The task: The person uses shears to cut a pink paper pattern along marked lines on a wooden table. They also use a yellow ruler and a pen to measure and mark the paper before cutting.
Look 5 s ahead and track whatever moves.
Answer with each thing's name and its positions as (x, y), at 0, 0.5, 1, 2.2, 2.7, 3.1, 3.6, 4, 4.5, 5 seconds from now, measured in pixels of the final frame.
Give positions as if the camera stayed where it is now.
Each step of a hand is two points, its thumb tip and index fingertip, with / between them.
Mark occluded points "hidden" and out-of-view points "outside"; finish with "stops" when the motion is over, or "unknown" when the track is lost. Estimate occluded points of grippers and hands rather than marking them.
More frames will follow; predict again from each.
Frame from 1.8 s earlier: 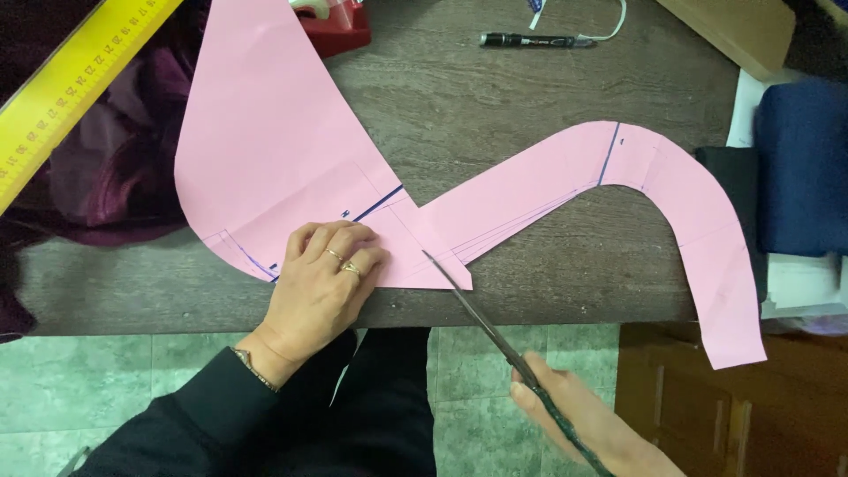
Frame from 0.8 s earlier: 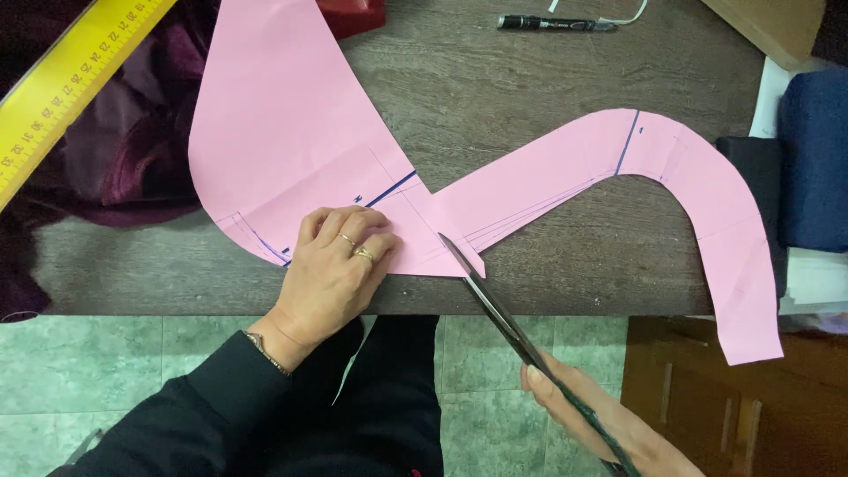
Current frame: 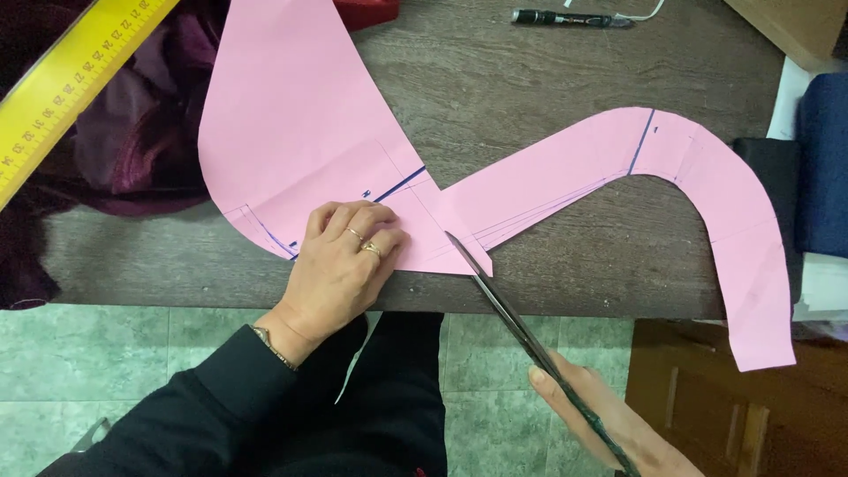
green-handled shears: (538, 352) (538, 354) (539, 351) (523, 325) (512, 310) (507, 308) (506, 307) (507, 305) (502, 304) (561, 306)
right hand: (541, 395)/(542, 356) (540, 397)/(528, 356) (541, 392)/(542, 386) (511, 344)/(533, 372) (497, 329)/(523, 354) (503, 349)/(483, 319) (495, 325)/(512, 355) (496, 323)/(496, 345) (491, 337)/(479, 309) (606, 362)/(575, 308)

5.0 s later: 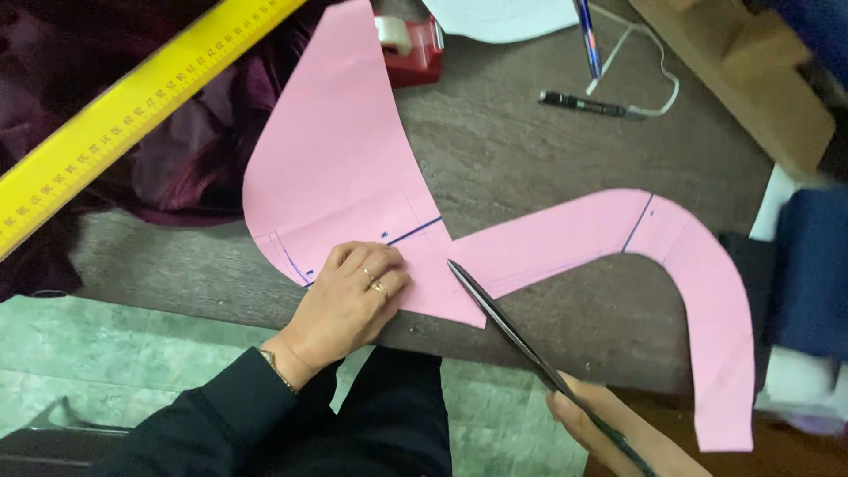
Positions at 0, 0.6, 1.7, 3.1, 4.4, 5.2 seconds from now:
green-handled shears: (545, 371) (616, 226) (575, 206) (577, 200) (575, 198) (644, 158)
left hand: (401, 289)/(403, 279) (452, 268)/(419, 249) (471, 268)/(421, 258) (471, 267)/(423, 258) (469, 267)/(422, 259) (438, 269)/(403, 252)
right hand: (579, 433)/(556, 374) (741, 261)/(638, 240) (606, 212)/(569, 206) (586, 216)/(615, 207) (582, 215)/(608, 211) (656, 190)/(672, 171)

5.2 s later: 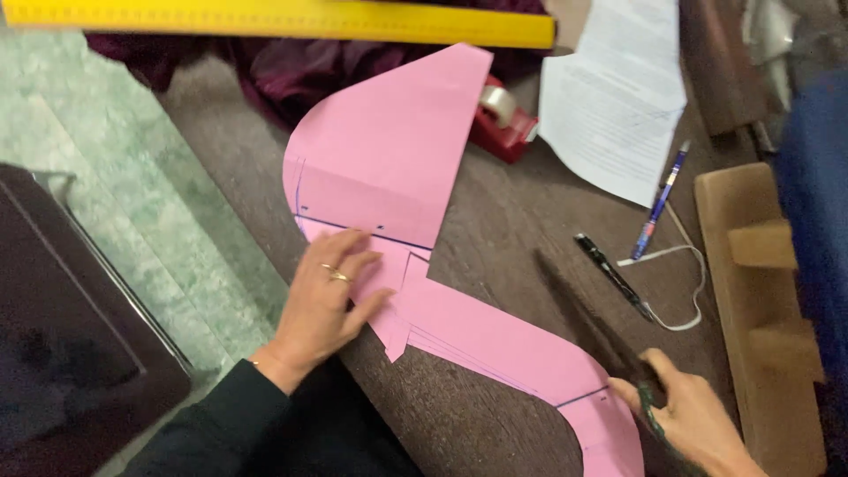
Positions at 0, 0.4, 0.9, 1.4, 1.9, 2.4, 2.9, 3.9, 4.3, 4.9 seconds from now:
green-handled shears: (623, 355) (664, 375) (651, 371) (629, 306) (628, 303) (624, 301) (620, 300) (617, 299) (617, 296) (651, 320)
wide pink paper pattern piece: (379, 168) (381, 169) (342, 179) outside outside stops
curved pink paper strip: (580, 395) (580, 395) (580, 395) (580, 395) (580, 395) (590, 397) (595, 402) (709, 435) stops
left hand: (388, 288)/(375, 253) (333, 219)/(274, 153) (271, 176)/(277, 156) outside (387, 132)/(407, 107) (469, 321)/(493, 299) (491, 343)/(520, 312) (511, 289)/(525, 271) (393, 132)/(385, 167) outside
right hand: (613, 389)/(639, 385) (648, 413)/(682, 393) (644, 412)/(671, 380) (636, 357)/(650, 314) (639, 351)/(665, 321) (645, 386)/(671, 358) (653, 373)/(670, 337) (653, 375)/(670, 335) (648, 366)/(665, 328) (672, 387)/(694, 357)

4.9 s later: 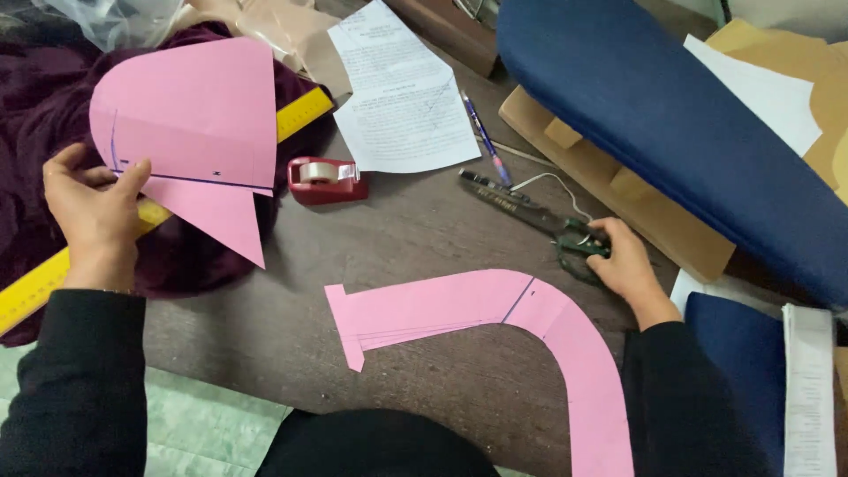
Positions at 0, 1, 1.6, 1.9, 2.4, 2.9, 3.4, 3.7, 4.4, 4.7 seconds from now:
wide pink paper pattern piece: (192, 133) (336, 273) (350, 252) (352, 254) (353, 258) (353, 270) (368, 268) stops
left hand: (143, 161)/(81, 150) (271, 220)/(275, 211) (275, 241)/(280, 205) (277, 238)/(289, 216) (274, 251)/(286, 221) (271, 263)/(284, 233) (323, 301)/(340, 285) (320, 296)/(336, 280) (343, 310)/(362, 292) (343, 305)/(357, 282)
right hand: (592, 258)/(591, 226) (507, 246)/(450, 244) (446, 257)/(448, 257) (445, 264)/(451, 263) (458, 276)/(459, 272) (453, 281)/(463, 279) (469, 270)/(477, 272) (472, 270)/(479, 273) (474, 273)/(479, 275) (470, 280)/(478, 280)

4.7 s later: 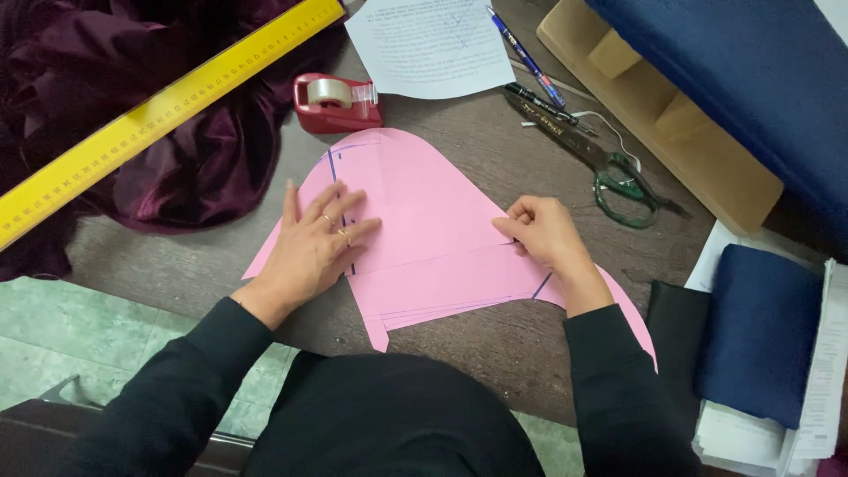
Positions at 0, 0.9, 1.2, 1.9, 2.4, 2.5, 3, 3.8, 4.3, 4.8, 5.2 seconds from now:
left hand: (359, 249)/(375, 224) (344, 309)/(345, 304) (333, 289)/(328, 274) (355, 266)/(343, 304) (353, 259)/(342, 296) (352, 259)/(341, 296) (352, 267)/(336, 292) (355, 262)/(340, 277) (354, 262)/(342, 276) (355, 264)/(334, 266) (349, 262)/(328, 265)

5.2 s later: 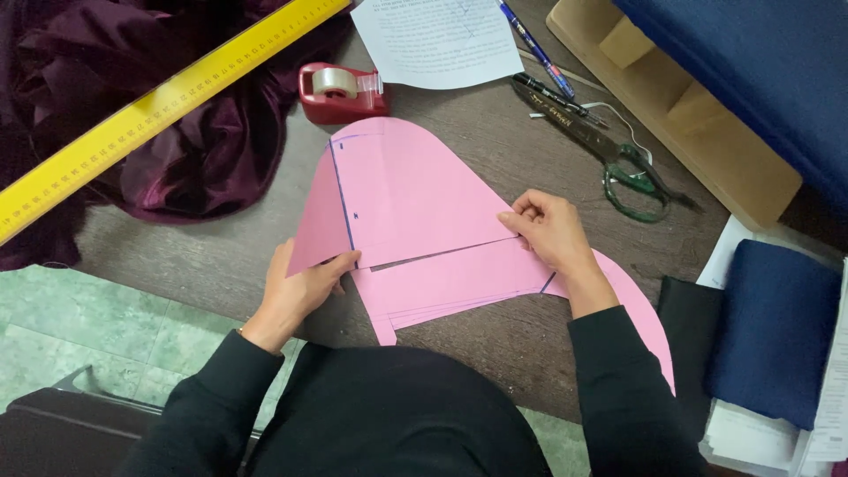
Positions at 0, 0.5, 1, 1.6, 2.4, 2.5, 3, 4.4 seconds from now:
wide pink paper pattern piece: (391, 197) (390, 195) (401, 180) (420, 177) stops
long yellow ruler: (154, 109) (154, 109) (154, 109) (154, 109) (114, 123) (116, 131) (4, 220) (289, 306)
black marker pen: (559, 99) (559, 99) (559, 99) (559, 99) (598, 87) (622, 103) (577, 216) (508, 272)
left hand: (353, 254)/(332, 258) (352, 248)/(338, 262) (362, 236)/(334, 264) (376, 221)/(365, 253) (173, 135)/(120, 121) (172, 135)/(123, 130) outside (355, 306)/(362, 291)
right hand: (502, 220)/(511, 218) (505, 218)/(513, 218) (516, 200)/(521, 204) (577, 151)/(578, 153) (607, 129)/(614, 118) (604, 138)/(609, 128) (550, 196)/(535, 180) (473, 285)/(478, 257)

